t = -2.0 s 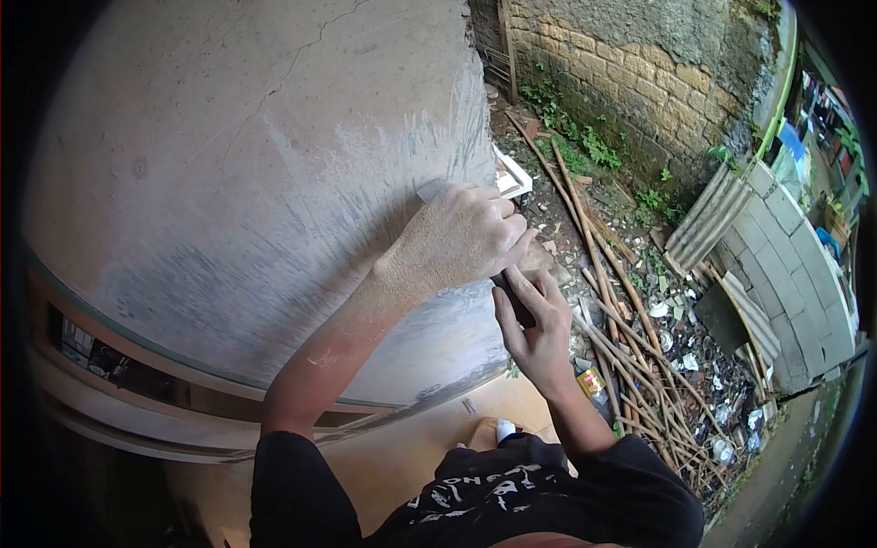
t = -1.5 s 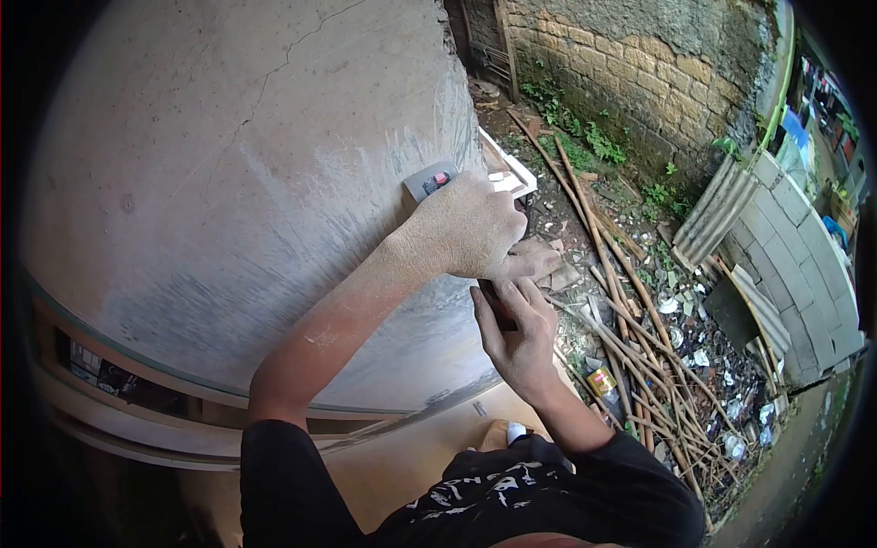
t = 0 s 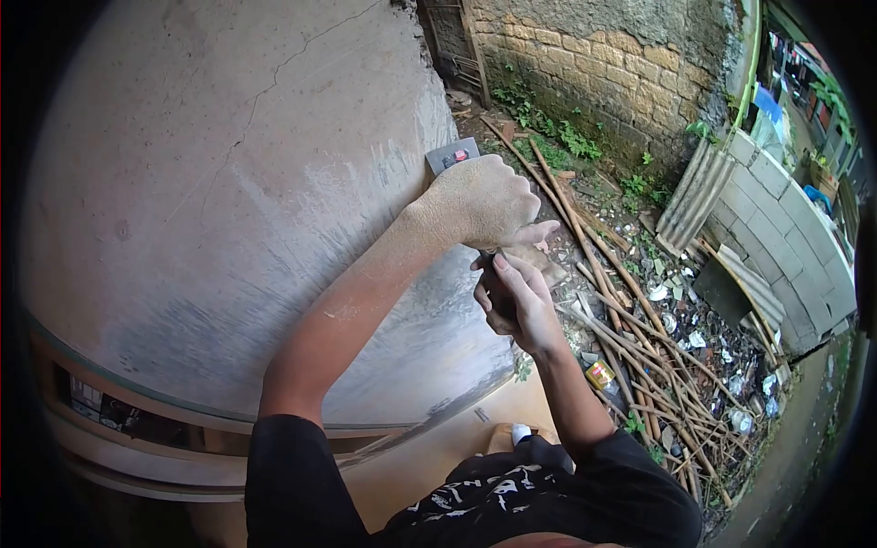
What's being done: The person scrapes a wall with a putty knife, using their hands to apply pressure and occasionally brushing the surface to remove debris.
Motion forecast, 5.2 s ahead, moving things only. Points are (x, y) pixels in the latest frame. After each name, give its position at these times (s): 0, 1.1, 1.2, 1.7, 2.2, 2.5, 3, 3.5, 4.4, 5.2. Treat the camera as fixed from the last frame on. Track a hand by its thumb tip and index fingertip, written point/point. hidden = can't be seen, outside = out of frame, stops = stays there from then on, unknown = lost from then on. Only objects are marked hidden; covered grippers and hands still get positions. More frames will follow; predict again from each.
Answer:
metal putty knife with black and red handle: (480, 232) (492, 235) (494, 240) (524, 288) (462, 294) (429, 300) (399, 300) (410, 298) (402, 431) (401, 392)
left hand: (546, 234)/(498, 219) (549, 237)/(503, 226) (538, 235)/(500, 226) (369, 210)/(389, 147) (361, 343)/(356, 315) (447, 351)/(448, 344) (406, 331)/(445, 344) (427, 314)/(452, 356) (399, 444)/(417, 473) (415, 418)/(435, 434)
right hand: (503, 255)/(484, 258) (499, 251)/(482, 268) (499, 260)/(486, 275) (540, 308)/(529, 298) (460, 315)/(470, 292) (425, 298)/(420, 289) (366, 252)/(379, 274) (370, 250)/(394, 271) (394, 420)/(389, 423) (378, 374)/(385, 381)

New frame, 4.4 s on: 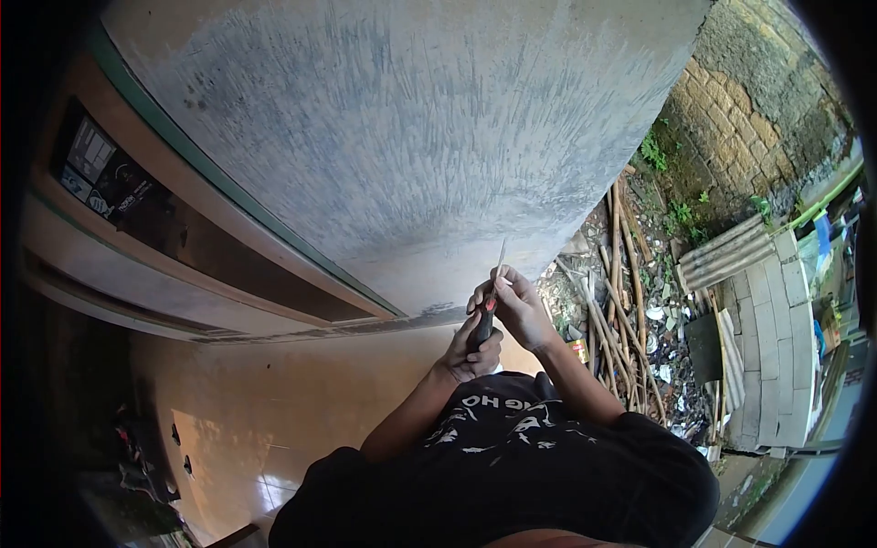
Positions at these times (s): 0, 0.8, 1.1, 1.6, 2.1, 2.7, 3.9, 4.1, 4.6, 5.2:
metal putty knife with black and red handle: (492, 295) (527, 250) (527, 241) (495, 239) (495, 227) (495, 220) (502, 241) (514, 201) (532, 233) (537, 235)
left hand: (473, 310)/(477, 349) (519, 284)/(526, 309) (523, 266)/(534, 296) (484, 264)/(489, 293) (491, 254)/(500, 278) (496, 253)/(505, 276) (499, 265)/(509, 284) (506, 228)/(512, 260) (521, 260)/(528, 279) (520, 261)/(528, 288)
right hand: (500, 277)/(486, 280) (530, 218)/(523, 230) (529, 215)/(515, 223) (490, 197)/(490, 215) (489, 184)/(490, 205) (491, 176)/(489, 195) (497, 196)/(493, 214) (512, 160)/(508, 181) (531, 183)/(528, 200) (532, 188)/(535, 207)

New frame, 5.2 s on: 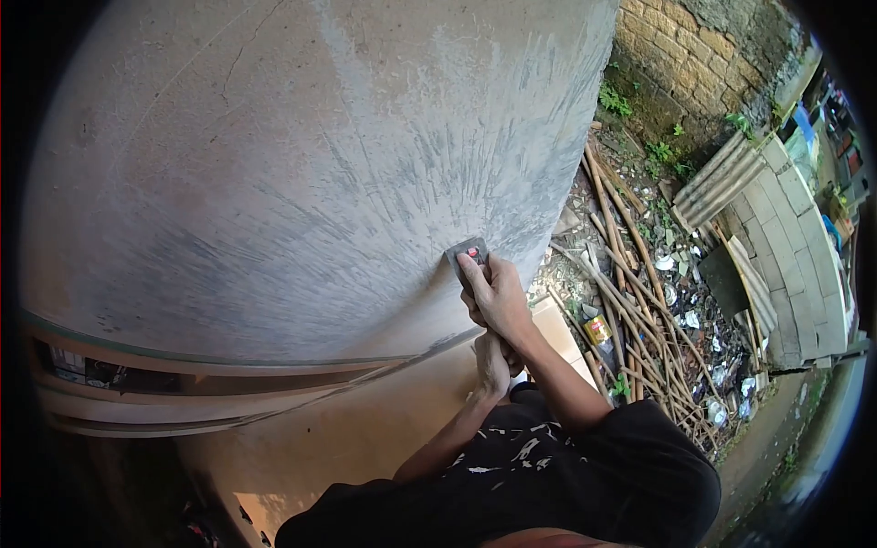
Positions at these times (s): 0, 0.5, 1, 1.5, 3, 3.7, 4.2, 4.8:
metal putty knife with black and red handle: (489, 299) (488, 297) (476, 275) (466, 275) (478, 314) (473, 317) (475, 323) (477, 304)
left hand: (483, 323)/(499, 349) (482, 317)/(502, 338) (476, 297)/(497, 327) (473, 301)/(491, 334) (475, 326)/(490, 345) (485, 334)/(488, 326) (479, 338)/(494, 346) (470, 316)/(478, 342)
right hand: (462, 260)/(473, 279) (464, 258)/(471, 279) (448, 230)/(458, 259) (433, 232)/(446, 261) (463, 284)/(466, 305) (459, 293)/(464, 316) (459, 299)/(465, 320) (476, 273)/(476, 298)

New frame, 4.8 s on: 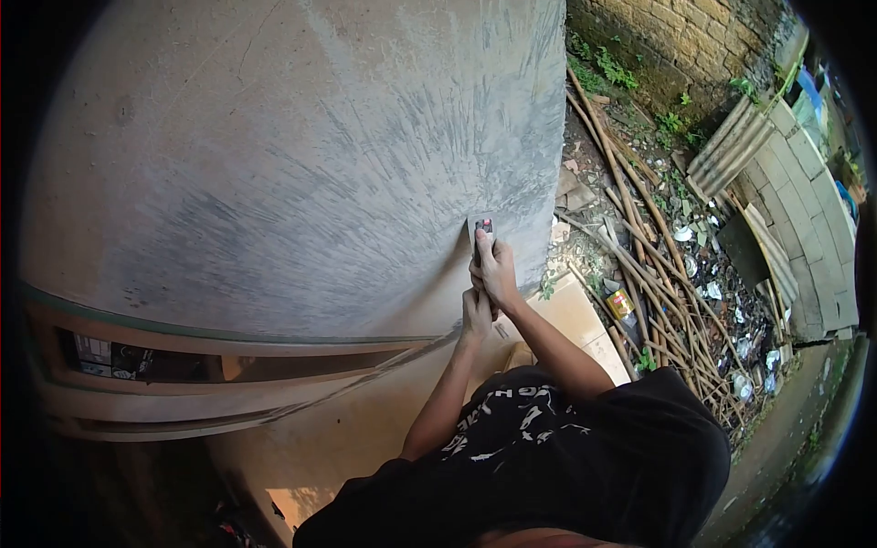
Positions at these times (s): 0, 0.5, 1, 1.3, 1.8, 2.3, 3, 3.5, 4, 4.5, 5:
metal putty knife with black and red handle: (485, 266) (515, 255) (491, 262) (512, 242) (512, 272) (484, 254) (486, 252) (483, 252) (482, 258) (475, 248) (455, 244)
left hand: (481, 280)/(490, 306) (511, 272)/(510, 298) (489, 285)/(488, 307) (509, 264)/(501, 282) (506, 298)/(520, 311) (533, 219)/(513, 220) (534, 239)/(492, 231) (529, 234)/(494, 230) (527, 239)/(502, 235) (503, 225)/(511, 214) (496, 217)/(455, 219)
right hand: (481, 233)/(483, 259) (522, 218)/(517, 229) (504, 227)/(496, 244) (537, 200)/(523, 219) (500, 277)/(496, 296) (494, 257)/(484, 282) (499, 266)/(482, 278) (493, 267)/(490, 291) (491, 274)/(490, 296) (488, 260)/(489, 283) (463, 255)/(467, 282)

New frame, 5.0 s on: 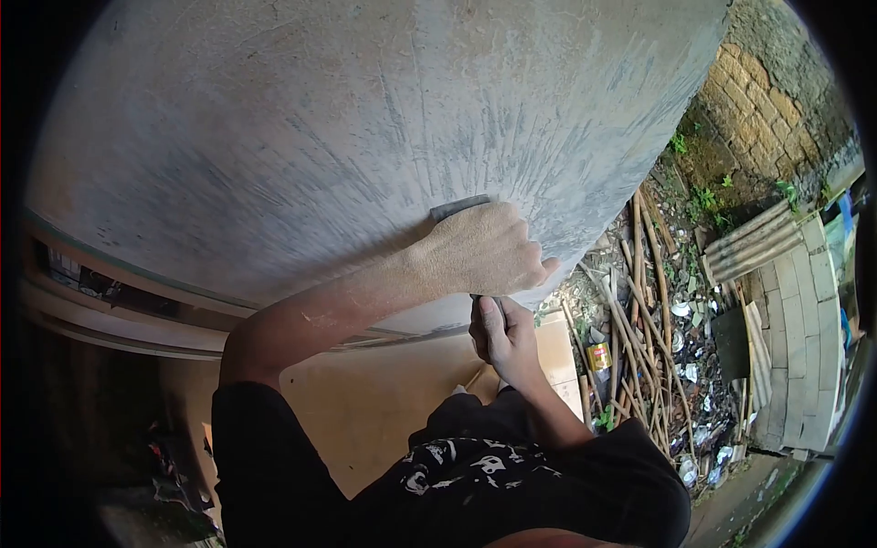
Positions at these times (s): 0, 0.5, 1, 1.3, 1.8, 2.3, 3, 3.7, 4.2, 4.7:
metal putty knife with black and red handle: (478, 284) (479, 296) (483, 299) (480, 291) (484, 291) (484, 293) (496, 281) (497, 289) (506, 294) (537, 291)
left hand: (533, 271)/(489, 258) (538, 284)/(490, 276) (518, 290)/(531, 276) (515, 279)/(520, 268) (519, 283)/(527, 269) (525, 281)/(535, 270) (549, 270)/(545, 257) (550, 272)/(538, 259) (560, 287)/(528, 271) (588, 294)/(564, 278)
right hand: (483, 299)/(476, 327) (485, 315)/(473, 332) (488, 315)/(477, 329) (487, 308)/(472, 328) (487, 307)/(481, 339) (486, 311)/(480, 337) (494, 298)/(489, 327) (505, 301)/(490, 318) (511, 309)/(498, 331) (554, 304)/(528, 319)

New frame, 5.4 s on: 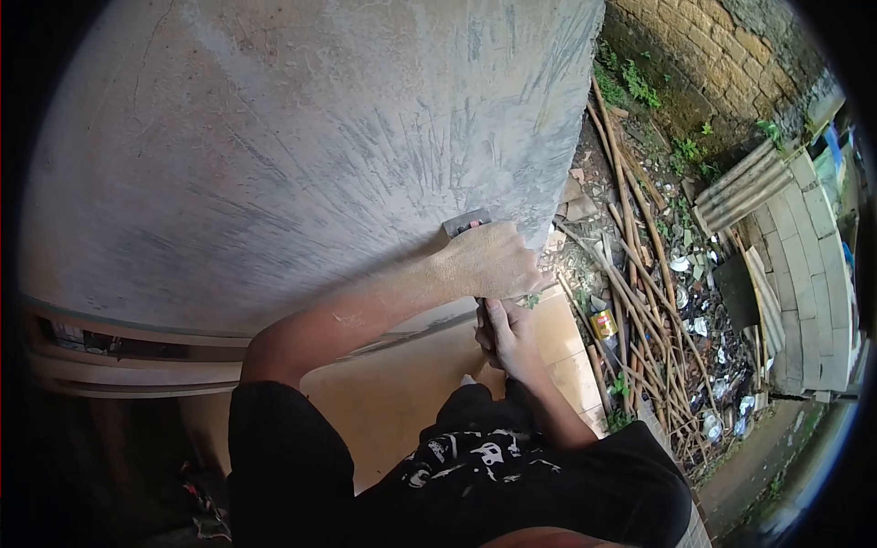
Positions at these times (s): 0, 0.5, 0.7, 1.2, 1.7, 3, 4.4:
metal putty knife with black and red handle: (482, 285) (479, 289) (476, 284) (480, 288) (491, 288) (445, 314) (423, 305)
left hand: (528, 282)/(517, 267) (525, 284)/(517, 269) (524, 276)/(515, 262) (518, 277)/(526, 265) (536, 276)/(511, 270) (495, 299)/(457, 299) (456, 287)/(465, 272)
right hand: (490, 296)/(484, 328) (486, 298)/(483, 330) (483, 293)/(484, 326) (485, 299)/(488, 332) (500, 298)/(502, 326) (455, 325)/(450, 339) (436, 317)/(433, 333)

